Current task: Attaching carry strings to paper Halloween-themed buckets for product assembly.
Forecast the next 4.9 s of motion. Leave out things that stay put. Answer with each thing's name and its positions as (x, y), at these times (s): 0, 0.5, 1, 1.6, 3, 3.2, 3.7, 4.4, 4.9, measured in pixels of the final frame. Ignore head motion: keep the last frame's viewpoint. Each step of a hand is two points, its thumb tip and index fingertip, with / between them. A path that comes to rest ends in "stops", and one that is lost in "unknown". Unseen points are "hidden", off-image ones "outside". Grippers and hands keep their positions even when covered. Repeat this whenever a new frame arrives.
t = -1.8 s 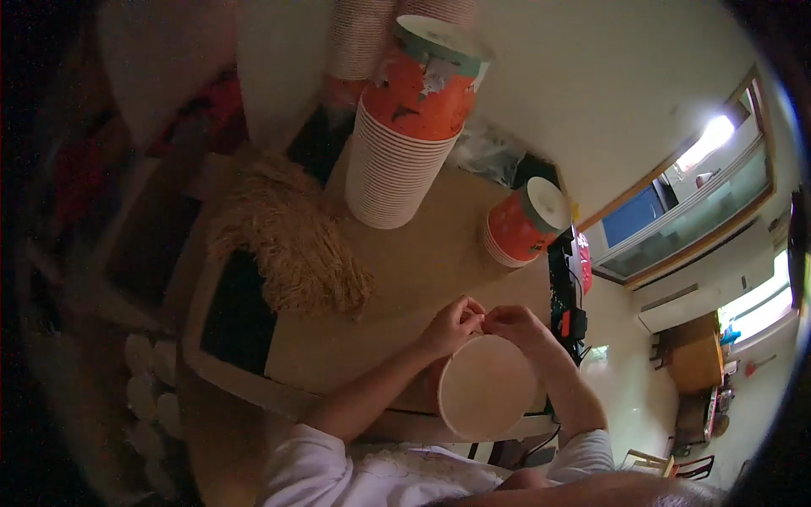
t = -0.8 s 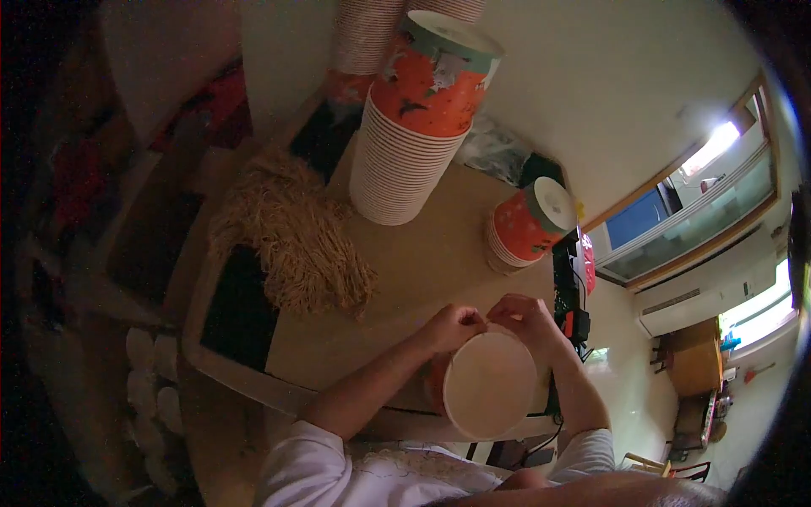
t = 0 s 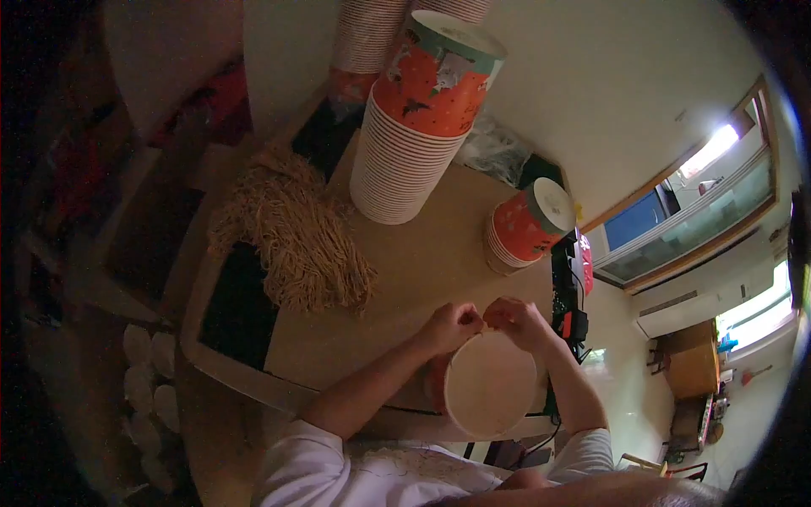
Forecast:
left hand: (481, 325)/(474, 326) (478, 324)/(473, 323) (472, 328)/(471, 328) (478, 329)/(478, 326) (470, 317)/(471, 324) stops
right hand: (492, 318)/(489, 317) (490, 319)/(492, 324) (482, 318)/(481, 318) (487, 318)/(485, 317) (488, 327)/(488, 325) (487, 327)/(486, 325) (490, 328)/(487, 324) (481, 325)/(484, 321) (482, 332)/(482, 323)

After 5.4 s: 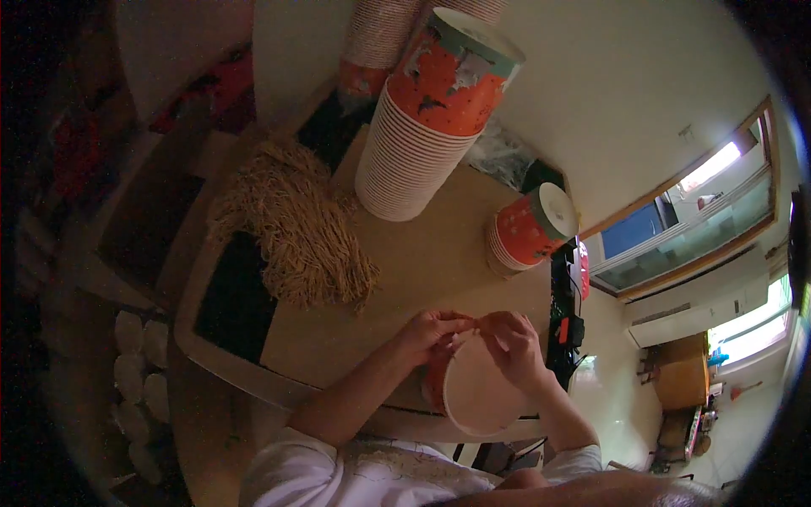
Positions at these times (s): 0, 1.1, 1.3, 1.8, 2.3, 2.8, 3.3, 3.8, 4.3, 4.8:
tan carry string: (475, 327) (476, 328) (474, 329) (473, 324) (466, 328) (470, 332) (471, 333) (466, 338) (476, 340) (474, 346)
left hand: (468, 322)/(475, 322) (470, 323)/(470, 313) (469, 322)/(469, 314) (462, 316)/(459, 312) (459, 315)/(456, 313) (466, 320)/(469, 312) (464, 327)/(462, 322) (462, 327)/(460, 321) (461, 313)/(456, 312) (470, 313)/(462, 312)
right hand: (488, 334)/(484, 326) (480, 320)/(478, 321) (478, 321)/(479, 319) (482, 317)/(478, 320) (476, 326)/(473, 327) stops

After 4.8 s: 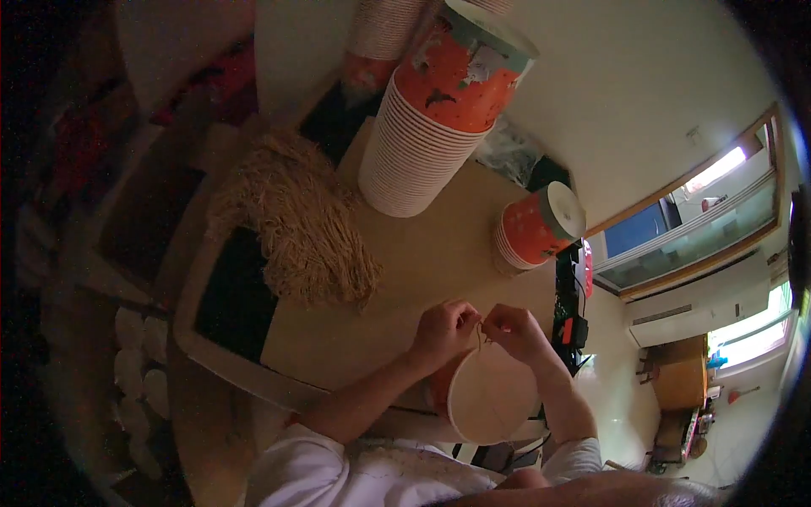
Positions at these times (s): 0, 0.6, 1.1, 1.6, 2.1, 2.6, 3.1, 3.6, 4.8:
orange Halloween paper bucket: (485, 390) (486, 392) (484, 391) (481, 395) (482, 396) (480, 401) (479, 401) (463, 403) (460, 405)
tan carry string: (482, 346) (487, 345) (473, 339) (486, 348) (488, 351) (478, 355) (477, 358) (474, 353) (474, 361)
left hand: (479, 314)/(471, 312) (474, 328)/(469, 328) (457, 332)/(448, 330) (470, 341)/(471, 328) (480, 333)/(476, 330) (467, 346)/(464, 342) (467, 338)/(470, 330) (464, 326)/(465, 317) (468, 342)/(465, 339)
right hand: (486, 327)/(488, 330) (489, 321)/(485, 321) (476, 338)/(476, 338) (488, 332)/(484, 333) (495, 346)/(496, 342) (486, 357)/(486, 348) (482, 356)/(483, 349) (485, 352)/(486, 346) (477, 349)/(481, 338)

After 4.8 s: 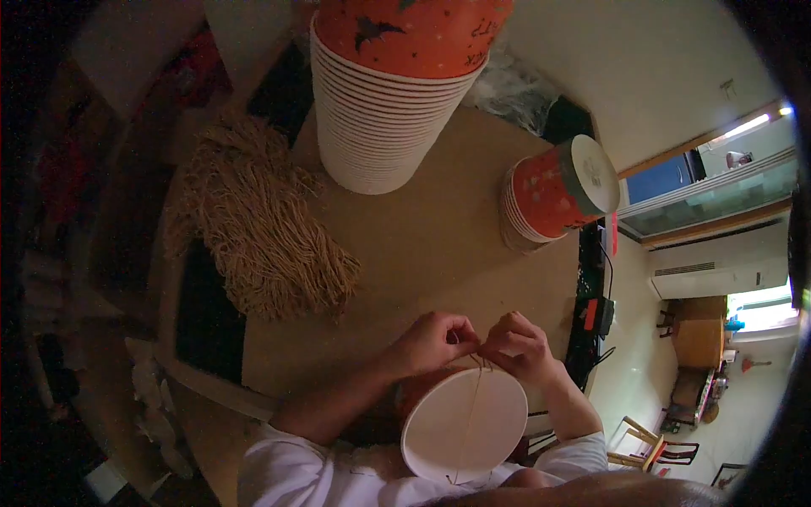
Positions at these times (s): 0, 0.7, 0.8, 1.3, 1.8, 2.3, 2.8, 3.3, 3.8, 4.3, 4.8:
orange Halloween paper bucket: (463, 421) (460, 421) (460, 421) (462, 420) (463, 408) (469, 356) (479, 345) (484, 343) (505, 360) (516, 364) (529, 352)
tan carry string: (480, 370) (481, 372) (482, 372) (482, 370) (492, 362) (519, 355) hidden hidden hidden hidden hidden
left hand: (474, 347)/(470, 343) (462, 337)/(457, 334) (463, 336)/(458, 333) (467, 342)/(460, 338) (478, 323)/(479, 311) (439, 306)/(438, 304) (469, 327)/(471, 317) (477, 318)/(472, 309) (509, 395)/(529, 391) (517, 404)/(526, 394) (506, 401)/(531, 404)
right hand: (484, 357)/(487, 347) (490, 370)/(491, 367) (492, 374)/(492, 366) (490, 367)/(493, 363) (507, 372)/(513, 363) (526, 364)/(532, 356) (529, 326)/(526, 317) (510, 329)/(513, 321) (564, 337)/(562, 327) (560, 373)/(564, 363) (579, 361)/(581, 327)

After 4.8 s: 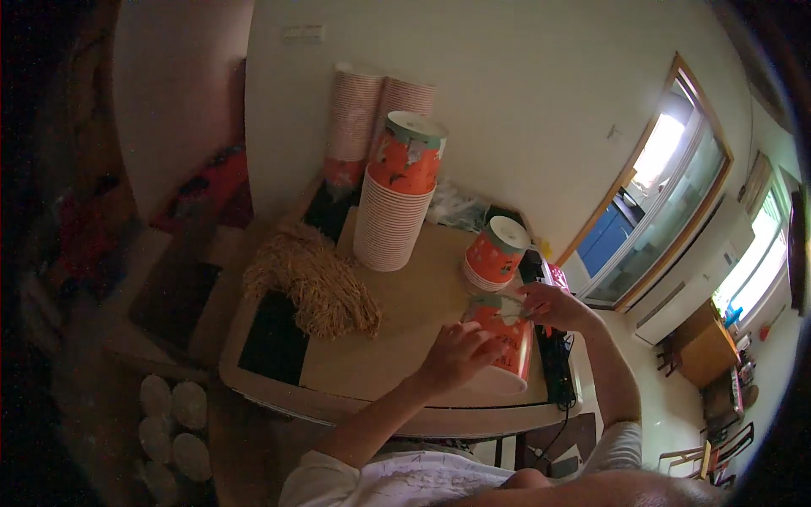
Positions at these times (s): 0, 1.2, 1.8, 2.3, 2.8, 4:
orange Halloween paper bucket: (497, 342) (511, 236) (502, 244) stops
left hand: (485, 360)/(501, 348) (421, 347)/(422, 340) (424, 352)/(423, 345) (425, 353)/(426, 346) (443, 322)/(441, 319) (461, 256)/(459, 260)
right hand: (531, 322)/(518, 296) (537, 237)/(531, 225) (532, 245)/(526, 237) (531, 247)/(522, 236) (517, 230)/(512, 220) (479, 294)/(477, 278)

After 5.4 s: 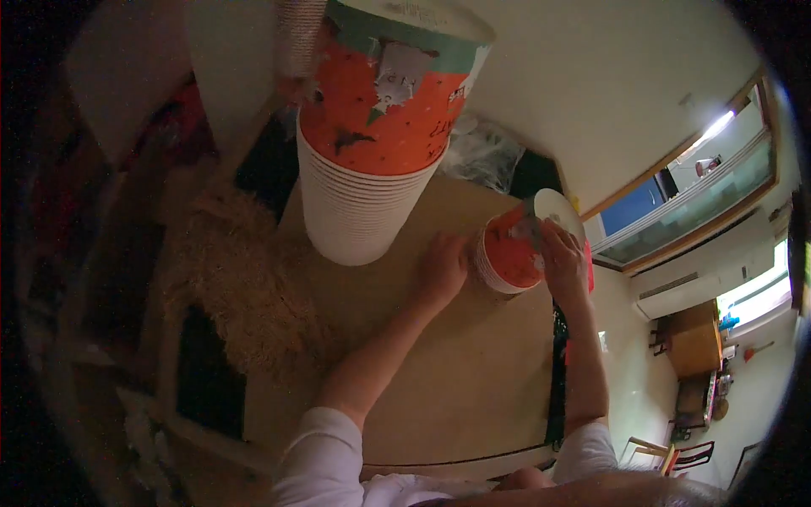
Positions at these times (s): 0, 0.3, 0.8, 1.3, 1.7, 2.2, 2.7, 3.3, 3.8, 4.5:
orange Halloween paper bucket: (390, 82) (390, 82) (413, 103) (418, 91) (611, 4) (440, 387) (451, 375) (494, 440) (509, 387) (500, 388)
left hand: (462, 252)/(466, 241) (462, 267)/(470, 248) (418, 240)/(423, 211) (430, 220)/(427, 211) (439, 229)/(435, 218) (387, 380)/(390, 357) (395, 385)/(407, 365) (482, 440)/(514, 432) (476, 429)/(504, 438) (482, 441)/(500, 436)
right hand: (547, 246)/(543, 224) (546, 239)/(544, 214) (476, 95)/(474, 63) (499, 56)/(497, 52) (720, 52)/(701, 32) (494, 405)/(477, 394) (521, 425)/(516, 417) (542, 428)/(555, 401) (538, 416)/(571, 379) (521, 419)/(556, 386)

